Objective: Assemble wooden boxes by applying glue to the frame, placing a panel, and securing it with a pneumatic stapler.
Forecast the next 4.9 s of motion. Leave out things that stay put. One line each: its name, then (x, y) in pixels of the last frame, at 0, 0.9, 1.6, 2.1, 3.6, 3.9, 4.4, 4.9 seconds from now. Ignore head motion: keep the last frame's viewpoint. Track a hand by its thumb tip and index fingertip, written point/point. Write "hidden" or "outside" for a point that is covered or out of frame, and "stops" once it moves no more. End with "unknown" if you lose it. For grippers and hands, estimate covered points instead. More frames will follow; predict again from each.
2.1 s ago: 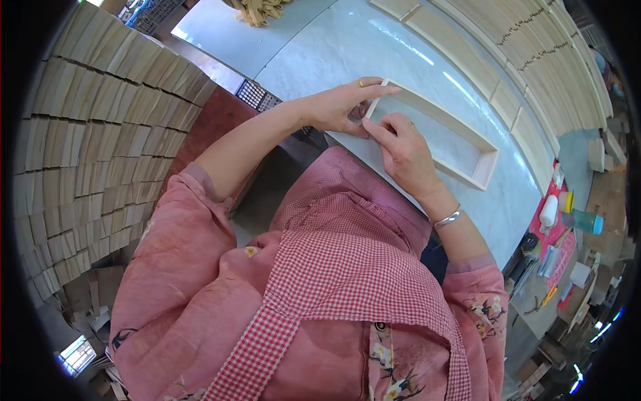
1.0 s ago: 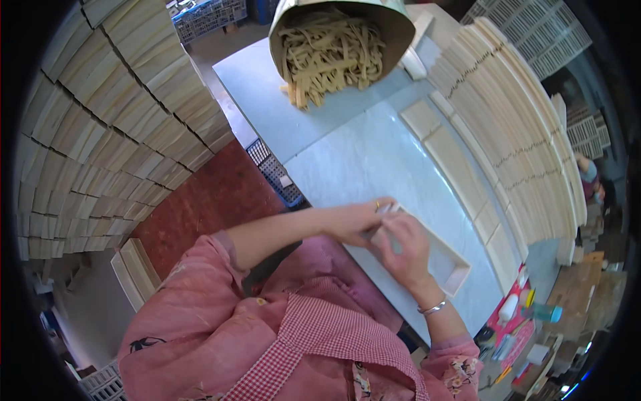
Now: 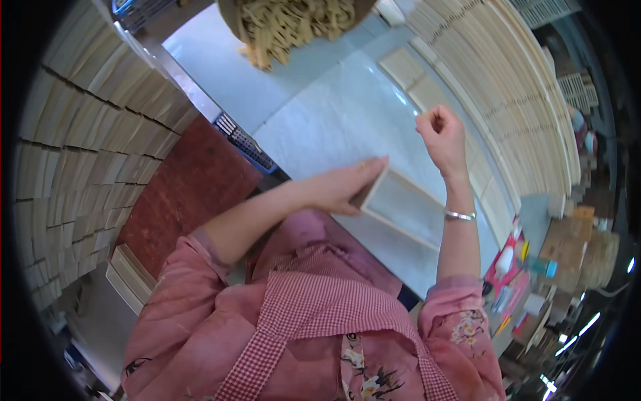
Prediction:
tan rubber band: (421, 114) (400, 160) (404, 237) hidden hidden hidden hidden hidden
left hand: (356, 208)/(387, 157) (350, 209)/(377, 154) (346, 203)/(369, 152) (340, 196)/(373, 154) (358, 190)/(361, 192) (353, 195)/(356, 195) (351, 198)/(357, 187) (351, 198)/(356, 186)
right hand: (416, 121)/(419, 126) (384, 194)/(388, 196) (456, 262)/(465, 248) (466, 249)/(473, 243) (365, 207)/(377, 214) (367, 209)/(378, 216) (386, 208)/(389, 203) (456, 248)/(449, 244)

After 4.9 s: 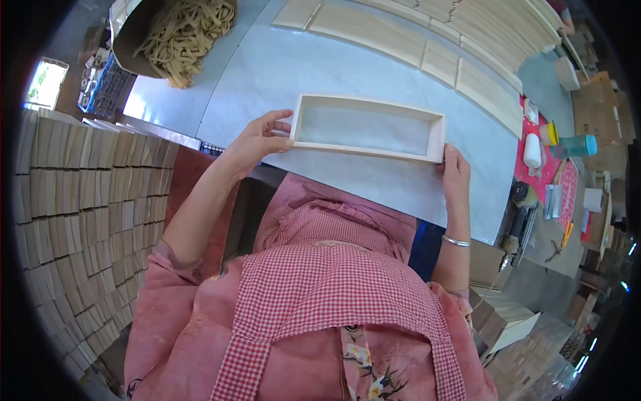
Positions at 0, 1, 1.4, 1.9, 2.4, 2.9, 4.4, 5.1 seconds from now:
white glue bottle with red nozzle: (532, 151) (532, 151) (532, 151) (532, 151) (532, 151) (531, 148) (368, 117) (429, 130)
left hand: (290, 142)/(294, 129) (288, 137)/(291, 125) (280, 134)/(284, 123) (295, 137)/(298, 118) (295, 99)/(295, 115) (269, 119)/(269, 111) (373, 196)/(378, 178) (370, 195)/(376, 180)
right hand: (451, 150)/(444, 150) (435, 168)/(440, 158) (435, 171)/(438, 167) (442, 173)/(441, 168) (435, 148)/(435, 153) (526, 149)/(539, 150) (369, 122)/(392, 96) (427, 132)/(452, 117)

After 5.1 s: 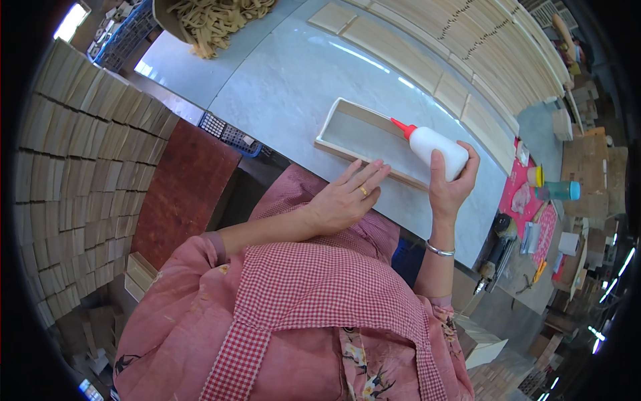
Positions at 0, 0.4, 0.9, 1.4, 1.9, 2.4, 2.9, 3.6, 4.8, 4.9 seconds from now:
white glue bottle with red nozzle: (437, 150) (461, 172) (483, 194) (472, 229) (380, 174) (399, 187) (441, 216) (468, 238) (520, 187) (520, 187)
left hand: (369, 202)/(377, 189) (368, 203)/(372, 191) (364, 202)/(371, 191) (363, 200)/(371, 188) (363, 208)/(375, 192) (362, 207)/(376, 191) (359, 206)/(374, 189) (356, 208)/(372, 190) (319, 192)/(343, 177) (319, 192)/(345, 177)

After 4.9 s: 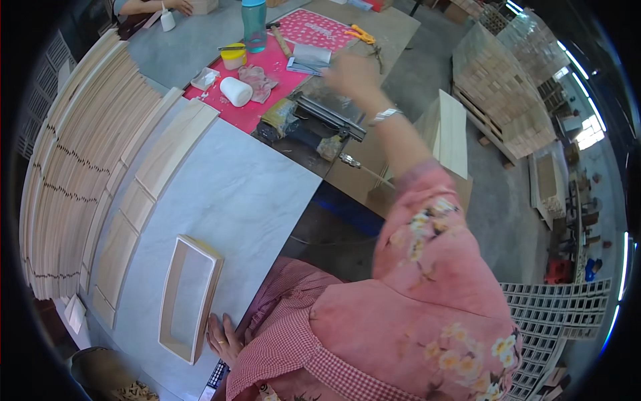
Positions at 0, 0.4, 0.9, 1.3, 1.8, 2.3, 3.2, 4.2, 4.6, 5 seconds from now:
thin rectangular wooden panel: (453, 132) (449, 113) (329, 78) (179, 328) (178, 329) (188, 307) (183, 297) stops
left hand: (244, 333)/(225, 317) (248, 329)/(227, 313) (236, 349)/(227, 344) (210, 362)/(203, 362) (201, 354)/(193, 355) (204, 359)/(199, 359) (194, 359)/(190, 359) (195, 361)/(192, 361) (195, 362)/(192, 363) (195, 363)/(196, 366)
right hand: (326, 74)/(342, 69) (437, 130)/(454, 133) (366, 104)/(380, 72) (217, 284)/(164, 283) (206, 285)/(160, 289) (215, 292)/(177, 289) (222, 252)/(223, 248) stops

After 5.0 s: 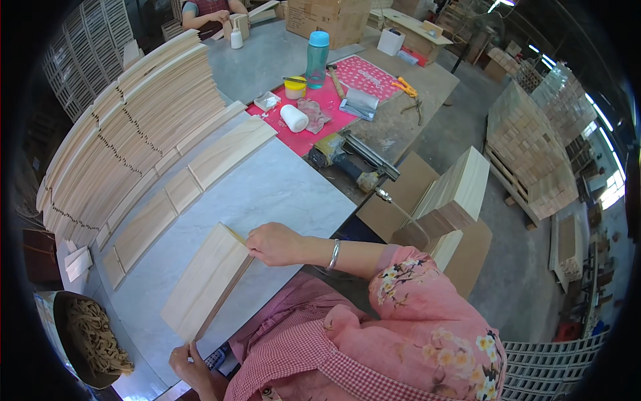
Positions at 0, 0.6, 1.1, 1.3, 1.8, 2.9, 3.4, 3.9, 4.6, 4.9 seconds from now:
yellow and black pneumatic stapler: (344, 159) (344, 159) (344, 159) (344, 159) (344, 159) (348, 157) (289, 226) (277, 229) (277, 229) (265, 242)
left hand: (190, 346)/(189, 350) (189, 351)/(183, 353) (237, 272)/(215, 262) (240, 268)/(218, 260) (240, 270)/(219, 263) (245, 262)/(224, 250) (245, 254)/(223, 243) (246, 254)/(223, 241) (201, 326)/(180, 311) (218, 309)/(195, 292)
right hand: (254, 250)/(260, 250) (254, 249)/(261, 250) (253, 250)/(259, 250) (254, 250)/(260, 251) (255, 252)/(261, 253) (353, 163)/(358, 155) (296, 244)/(304, 239) (283, 250)/(295, 247) (285, 250)/(297, 244) (275, 264)/(282, 253)

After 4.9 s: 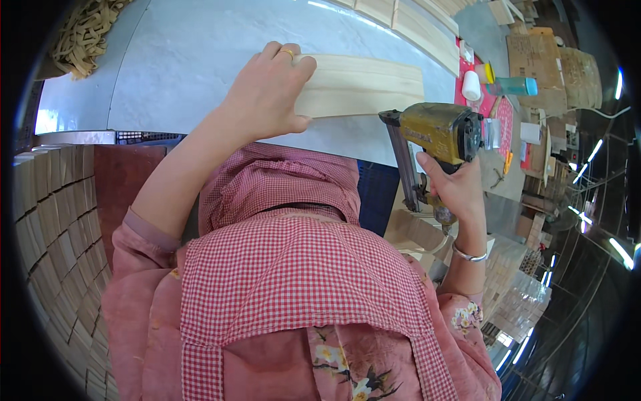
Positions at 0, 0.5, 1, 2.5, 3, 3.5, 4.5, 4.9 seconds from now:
rectangular wooden box frame: (305, 106) (296, 104) (287, 103) (294, 73) (307, 76) stops
thin rectangular wooden panel: (346, 85) (351, 86) (350, 82) (324, 60) (332, 59) stops
yellow and black pneumatic stapler: (435, 134) (432, 136) (424, 132) (418, 147) (406, 156) (403, 159) (406, 143) (407, 142)
left hand: (294, 108)/(303, 71) (297, 111)/(304, 76) (282, 117)/(288, 85) (319, 131)/(321, 113) (277, 12)/(261, 2) (275, 14)/(263, 10) (267, 1)/(259, 4) outside/(257, 3)
right hand: (423, 155)/(428, 153) (417, 158)/(421, 158) (404, 159)/(413, 149) (405, 175)/(416, 161) (400, 184)/(412, 168) (399, 182)/(409, 176) (400, 167)/(411, 153) (399, 165)/(410, 151)

